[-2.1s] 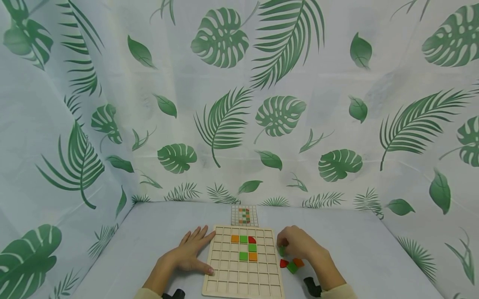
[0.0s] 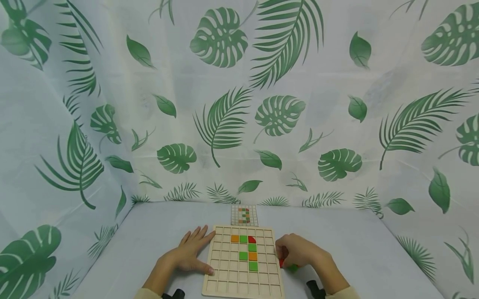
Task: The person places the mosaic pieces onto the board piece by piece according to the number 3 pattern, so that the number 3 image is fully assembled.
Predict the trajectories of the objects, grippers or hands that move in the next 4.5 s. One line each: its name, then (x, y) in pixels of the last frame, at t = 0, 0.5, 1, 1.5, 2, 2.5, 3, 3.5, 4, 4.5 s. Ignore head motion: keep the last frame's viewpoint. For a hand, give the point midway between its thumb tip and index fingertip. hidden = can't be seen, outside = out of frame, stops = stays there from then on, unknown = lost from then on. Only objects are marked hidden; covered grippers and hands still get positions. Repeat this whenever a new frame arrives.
red quarter-circle mosaic tile: (282, 262) (256, 272) (253, 277) (253, 277) (253, 277) (253, 277) (253, 277) (253, 277) hidden hidden
green square mosaic tile: (292, 268) (292, 268) (292, 267) (291, 267) (291, 266) (286, 262) (246, 271) (243, 275) (242, 277) hidden
right hand: (290, 262) (265, 270) (259, 276) (264, 267) (296, 267) (292, 261) (255, 269) (255, 270) (249, 279) unknown

